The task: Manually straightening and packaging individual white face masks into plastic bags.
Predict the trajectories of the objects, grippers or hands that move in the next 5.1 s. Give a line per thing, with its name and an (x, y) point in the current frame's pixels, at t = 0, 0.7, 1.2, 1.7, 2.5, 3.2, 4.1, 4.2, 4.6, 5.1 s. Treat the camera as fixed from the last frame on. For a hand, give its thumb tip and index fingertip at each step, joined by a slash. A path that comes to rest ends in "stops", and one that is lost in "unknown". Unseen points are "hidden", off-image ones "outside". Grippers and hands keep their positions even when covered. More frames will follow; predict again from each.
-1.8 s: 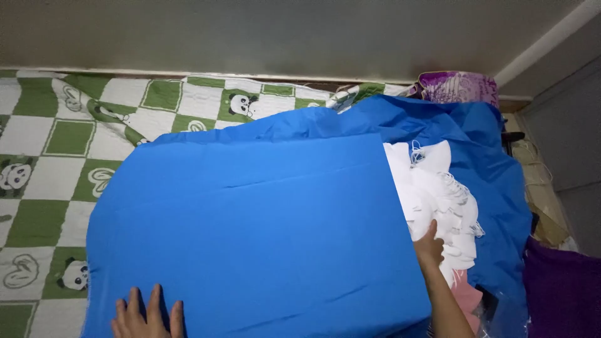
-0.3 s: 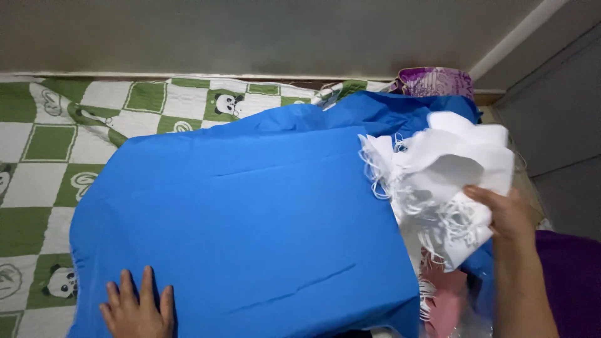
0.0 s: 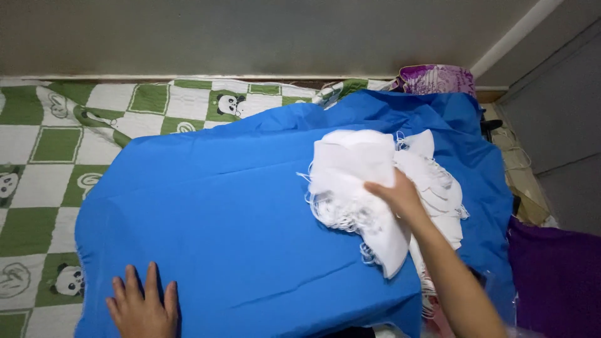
bunch of white face masks: (357, 192) (333, 194) stops
white face mask: hidden (332, 167) (278, 204) (236, 236) (224, 233) (224, 233) (224, 233) hidden hidden hidden
white face mask: hidden hidden hidden hidden hidden (346, 173) (232, 234) (227, 232) (236, 227) (232, 224)
left hand: (174, 285)/(151, 268) (170, 283)/(148, 269) (268, 243)/(235, 192) (222, 229)/(219, 225) (223, 223)/(219, 219) (230, 226)/(223, 226) (226, 234)/(222, 222) (218, 228)/(213, 221) (221, 231)/(218, 224) (220, 229)/(218, 222)
right hand: (368, 190)/(380, 172) (337, 175)/(339, 156) (323, 198)/(322, 194) (275, 236)/(276, 207) (367, 174)/(367, 151) (367, 157)/(371, 150) (296, 218)/(294, 204) (285, 218)/(278, 205) (278, 218)/(274, 202) (349, 189)/(351, 175)

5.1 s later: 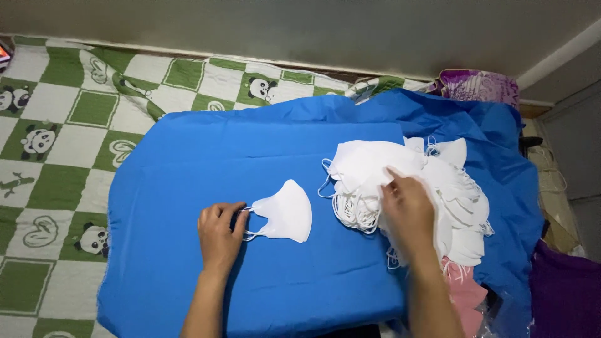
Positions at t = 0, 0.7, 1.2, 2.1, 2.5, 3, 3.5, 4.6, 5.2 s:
white face mask: hidden (394, 182) (300, 212) (287, 210) (287, 210) (287, 210) (287, 210) hidden hidden
white face mask: hidden hidden hidden (354, 160) (357, 160) (353, 159) (338, 235) (284, 210) (284, 211)
left hand: (246, 212)/(244, 206) (246, 212)/(242, 204) (281, 236)/(274, 200) (249, 212)/(248, 202) (255, 211)/(247, 203) (251, 211)/(246, 202) (276, 212)/(290, 185) (247, 213)/(246, 204) (245, 211)/(250, 203)
right hand: (381, 188)/(384, 174) (410, 181)/(412, 179) (323, 214)/(338, 185) (333, 197)/(335, 181) (373, 168)/(385, 150) (377, 164)/(376, 161) (346, 221)/(341, 223) (302, 209)/(302, 186) (309, 214)/(306, 197)

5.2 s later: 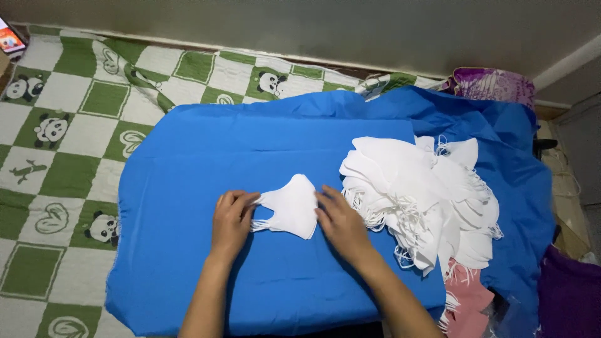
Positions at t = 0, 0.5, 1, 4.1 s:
white face mask: hidden (402, 172) (402, 181) (294, 203)
left hand: (253, 206)/(258, 197) (260, 205)/(257, 193) (261, 204)/(255, 190) (251, 331)/(256, 312)
right hand: (317, 211)/(314, 194) (416, 186)/(433, 160) (391, 187)/(434, 148) (430, 187)/(436, 170)

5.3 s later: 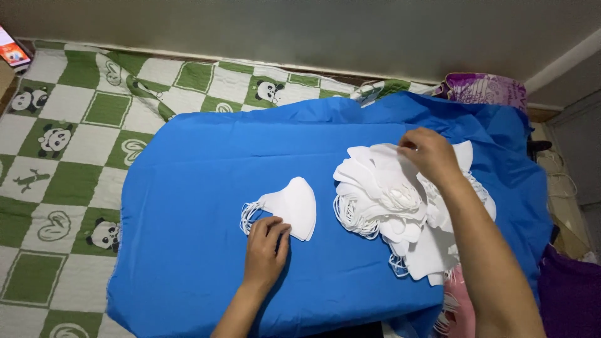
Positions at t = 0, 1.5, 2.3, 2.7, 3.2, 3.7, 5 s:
white face mask: (394, 164) (283, 209) (287, 205) (287, 205) (287, 205) hidden hidden
white face mask: hidden hidden (389, 165) (404, 160) (332, 205) (289, 206) (286, 210)
white face mask: hidden hidden hidden hidden hidden (383, 168) (400, 154)
left hand: (288, 234)/(288, 226) (253, 213)/(248, 200) (253, 203)/(247, 200) (253, 203)/(247, 200) (298, 237)/(296, 213) (253, 209)/(250, 197) (242, 200)/(242, 195)
right hand: (402, 151)/(403, 148) (306, 204)/(301, 195) (397, 165)/(402, 150) (421, 150)/(425, 146) (360, 207)/(367, 180) (313, 208)/(306, 191) (414, 148)/(418, 141)

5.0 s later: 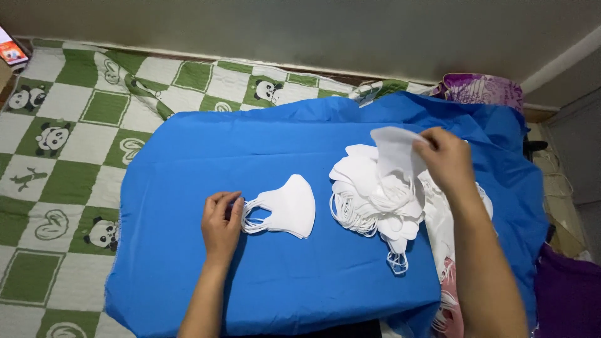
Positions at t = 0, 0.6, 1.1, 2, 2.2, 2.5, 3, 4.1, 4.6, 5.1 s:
white face mask: (397, 153) (314, 197) (288, 205) (291, 205) (291, 205) (291, 205) (291, 205) hidden hidden hidden
white face mask: hidden hidden (377, 166) (377, 166) (377, 166) (374, 162) (385, 163) (289, 204) stops
left hand: (241, 199)/(240, 194) (269, 212)/(265, 190) (250, 209)/(250, 200) (241, 201)/(240, 196) (240, 202)/(240, 198) (242, 202)/(241, 198) (241, 200)/(239, 193) (256, 210)/(254, 199) (250, 201)/(245, 192) (249, 201)/(247, 195)
right hand: (412, 148)/(416, 140) (332, 209)/(332, 186) (305, 213)/(306, 192) (376, 172)/(365, 146) (375, 172)/(369, 148) (381, 169)/(378, 151) (397, 155)/(402, 151) (308, 208)/(307, 187) (368, 159)/(370, 153) (372, 159)/(375, 137)

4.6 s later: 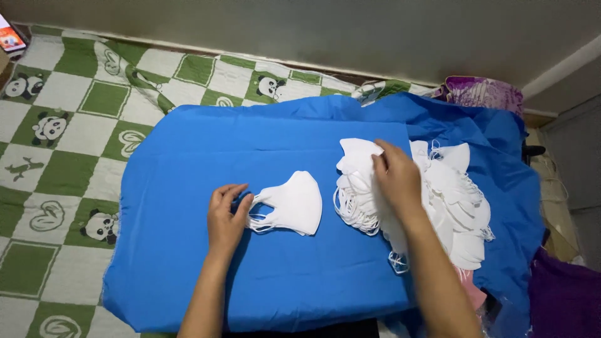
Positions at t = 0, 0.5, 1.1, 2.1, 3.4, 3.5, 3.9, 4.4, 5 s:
white face mask: (360, 156) (360, 156) (363, 146) (294, 202) (298, 203) (298, 203) hidden hidden hidden
white face mask: hidden hidden hidden (384, 156) (379, 161) (363, 171) (305, 201) (295, 203) (297, 204)
left hand: (253, 197)/(248, 188) (253, 197)/(251, 191) (266, 200)/(252, 182) (256, 204)/(259, 196) (278, 206)/(257, 181) (300, 215)/(271, 176) (265, 207)/(265, 195) (255, 205)/(257, 199) (250, 194)/(247, 187)
right hand: (373, 158)/(375, 152) (375, 159)/(379, 136) (392, 163)/(386, 130) (312, 212)/(308, 196) (401, 168)/(406, 157) (384, 183)/(393, 161) (331, 213)/(331, 190) (313, 214)/(314, 196) (381, 162)/(391, 142)

